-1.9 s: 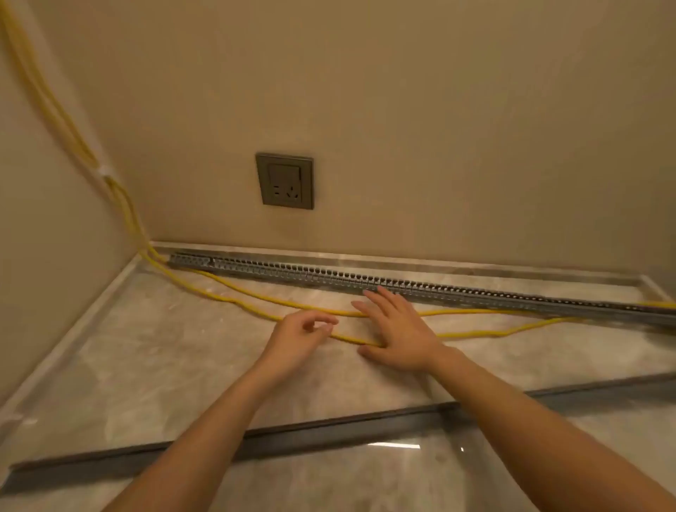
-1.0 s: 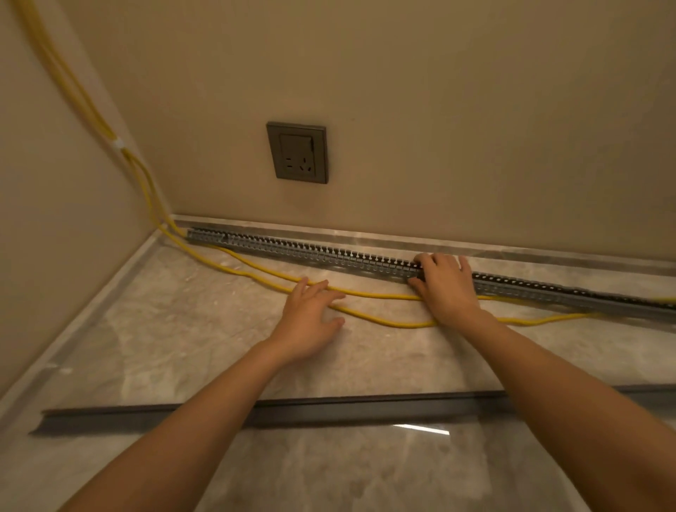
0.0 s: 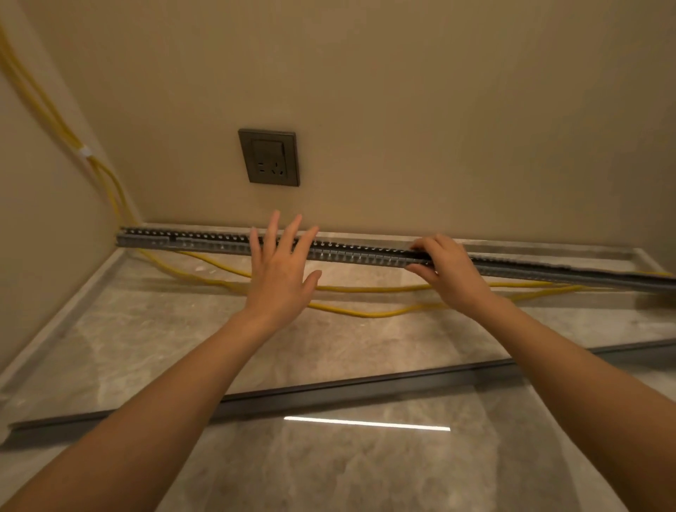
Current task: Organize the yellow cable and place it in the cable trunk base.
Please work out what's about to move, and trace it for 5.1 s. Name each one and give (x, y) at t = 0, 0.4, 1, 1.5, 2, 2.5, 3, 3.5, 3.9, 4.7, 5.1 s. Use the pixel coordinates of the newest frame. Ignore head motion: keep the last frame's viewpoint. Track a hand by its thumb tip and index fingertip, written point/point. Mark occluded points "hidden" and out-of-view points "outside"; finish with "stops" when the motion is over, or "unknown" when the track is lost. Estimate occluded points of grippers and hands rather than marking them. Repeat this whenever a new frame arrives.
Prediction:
yellow cable: (343, 311) (343, 311) (343, 311) (338, 287) (340, 301) (341, 281) (353, 240) (309, 268) (267, 304) (171, 301) (175, 303)
grey slotted cable trunk base: (396, 258) (386, 299) (387, 324) stops
left hand: (318, 266)/(313, 224) (333, 304)/(328, 280) (344, 318)/(337, 305) (304, 296)/(306, 278) (293, 298)/(294, 289) (298, 293)/(285, 291) (289, 275)/(274, 284) (183, 274)/(174, 279) (120, 315)/(119, 309) (107, 304)/(118, 297) (113, 308)/(118, 298)
right hand: (409, 267)/(412, 249) (387, 302)/(389, 283) (391, 311)/(390, 309) (387, 305)/(384, 281) (388, 304)/(392, 299) (395, 276)/(393, 270) (407, 238)/(400, 230) (340, 269)/(325, 262) (302, 298)/(303, 297) (229, 296)/(221, 283) (233, 300)/(230, 288)

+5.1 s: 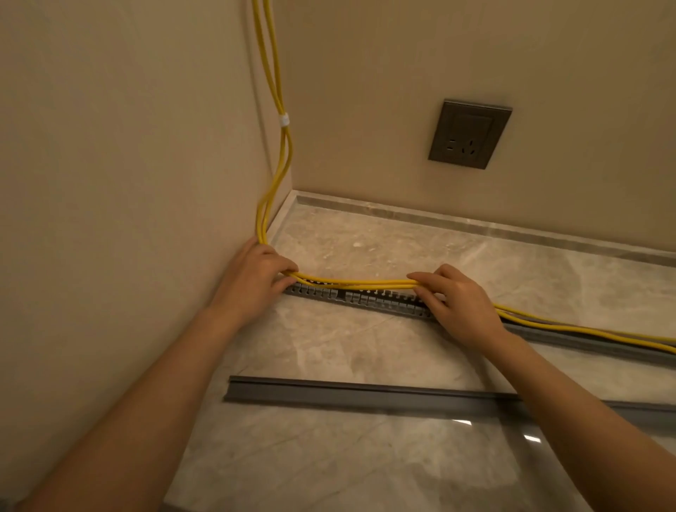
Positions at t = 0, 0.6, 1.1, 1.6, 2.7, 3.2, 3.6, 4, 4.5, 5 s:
yellow cable: (396, 284) (365, 293) (442, 302) (447, 303) (478, 312) (497, 314) (470, 311) (491, 323) (614, 334) (604, 339)
left hand: (294, 276)/(297, 265) (294, 281)/(296, 272) (305, 274)/(301, 273) (295, 269)/(299, 270) (304, 276)/(316, 268) (402, 317)/(409, 302) (458, 324)/(458, 306) (465, 330)/(462, 313) (548, 353)/(540, 329) (596, 347)/(573, 337)
right hand: (417, 285)/(408, 271) (393, 309)/(379, 289) (364, 317)/(347, 284) (355, 306)/(344, 285) (399, 308)/(381, 286) (427, 309)/(405, 283) (494, 330)/(477, 307) (537, 351)/(520, 327) (557, 354)/(542, 328) (667, 343)/(655, 323)

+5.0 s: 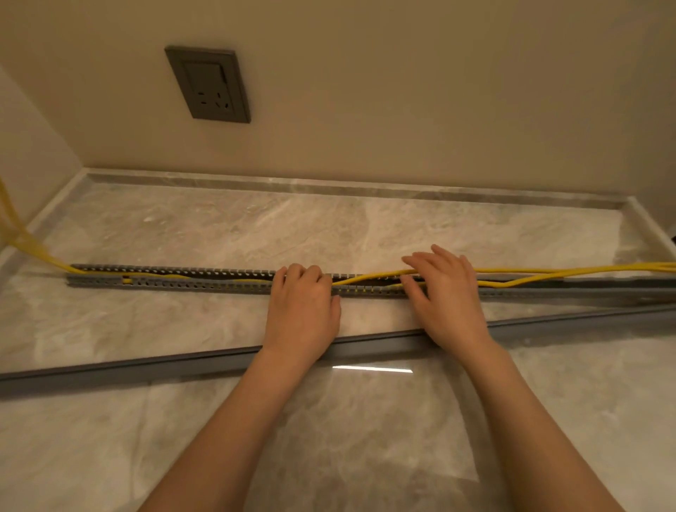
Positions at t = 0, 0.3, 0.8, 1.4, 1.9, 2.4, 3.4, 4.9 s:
yellow cable: (354, 280) (362, 284) (359, 285) (334, 287) (430, 287) (375, 288) (390, 288) (428, 289)
left hand: (336, 289)/(330, 282) (331, 299)/(326, 284) (336, 296)/(331, 288) (412, 298)/(408, 290) (416, 287)/(408, 289) (451, 300)/(449, 290) (502, 289)/(488, 288) (575, 310)/(558, 290)
right hand: (405, 274)/(405, 257) (418, 273)/(412, 266) (404, 309)/(409, 274) (419, 297)/(413, 270) (485, 300)/(477, 278) (485, 307)/(477, 281) (572, 268)/(565, 274) (564, 299)/(558, 273)

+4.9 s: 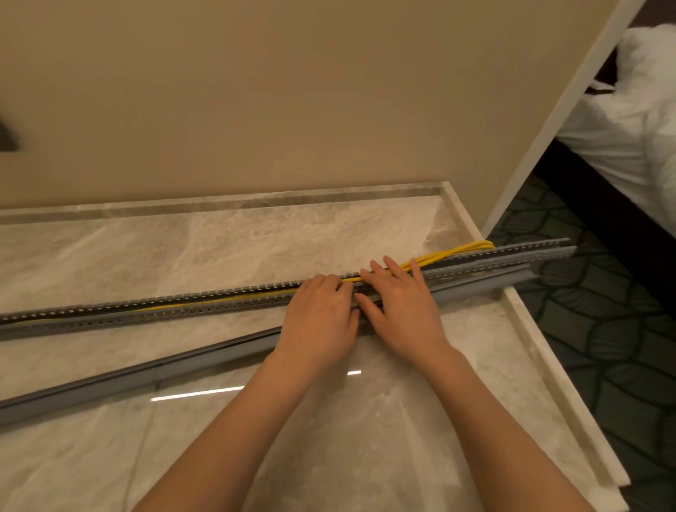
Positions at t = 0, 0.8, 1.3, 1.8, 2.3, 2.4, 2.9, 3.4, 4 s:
yellow cable: (211, 302) (276, 289) (321, 281) (335, 282) (346, 279) (345, 278) (339, 280) (346, 279) (335, 282)
left hand: (358, 300)/(353, 282) (391, 271)/(370, 274) (445, 266)/(426, 257) (439, 286)/(420, 264) (438, 287)/(419, 263) (437, 292)/(419, 265) (428, 295)/(418, 271) (432, 300)/(417, 269) (439, 289)/(421, 263)
right hand: (356, 290)/(359, 265) (423, 274)/(411, 260) (582, 234)/(558, 228) (590, 234)/(557, 230) (503, 253)/(484, 257) (498, 260)/(482, 263) (545, 200)/(539, 221) (564, 229)/(572, 224) (550, 243)/(565, 235)

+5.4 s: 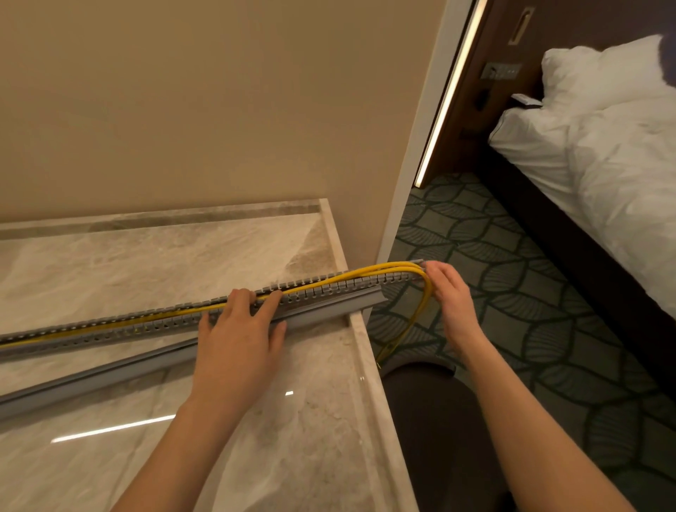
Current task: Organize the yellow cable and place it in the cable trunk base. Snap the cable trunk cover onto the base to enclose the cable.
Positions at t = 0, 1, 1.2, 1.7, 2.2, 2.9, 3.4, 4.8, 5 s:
yellow cable: (158, 317) (161, 317) (159, 317) (162, 316) (157, 317) (152, 317) (146, 319) outside outside
left hand: (279, 323)/(273, 291) (280, 321)/(273, 288) (280, 321)/(272, 287) (280, 321)/(273, 288) (280, 321)/(273, 288) (279, 322)/(272, 288) (280, 320)/(274, 287) outside outside
right hand: (424, 265)/(414, 266) (428, 265)/(428, 260) (425, 261)/(423, 262) (424, 262)/(404, 273) (394, 256)/(392, 262) (388, 261)/(394, 262) (323, 287)/(323, 262) outside outside

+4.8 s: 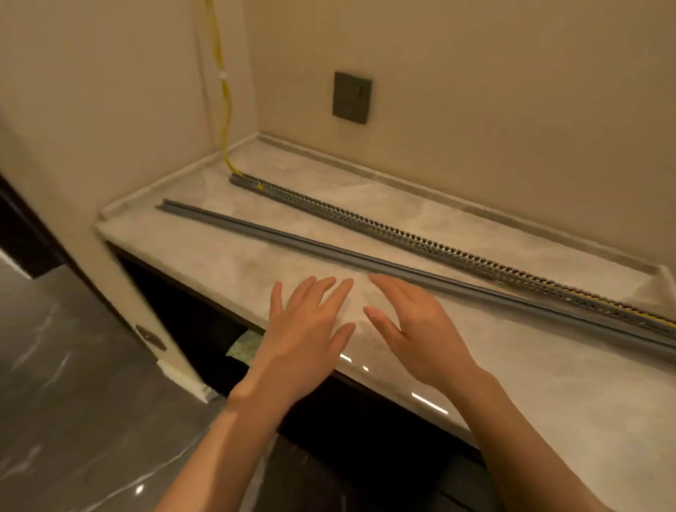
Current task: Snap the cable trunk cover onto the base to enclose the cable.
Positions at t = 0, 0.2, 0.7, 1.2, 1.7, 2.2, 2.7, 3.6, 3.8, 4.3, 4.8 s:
grey cable trunk cover: (370, 263) (370, 263) (370, 263) (370, 263) (370, 263) (339, 280) (350, 270) (360, 238) (380, 229) (401, 230) (399, 230)
left hand: (354, 314)/(350, 265) (272, 290)/(267, 247) (218, 215)/(216, 191) (245, 171)/(242, 155) (242, 172)/(249, 161) (248, 172)/(252, 161) (237, 169)/(242, 181) (240, 152)/(218, 181) (257, 150)/(238, 180) (287, 154)/(265, 176) (284, 155)/(263, 176)
right hand: (365, 308)/(367, 273) (290, 279)/(294, 247) (246, 208)/(249, 192) (243, 204)/(245, 175) (236, 199)/(244, 176) (222, 214)/(246, 211) (240, 205)/(257, 218) (240, 185)/(270, 190) (257, 179)/(288, 187) (281, 183)/(297, 174) (275, 179)/(286, 174)

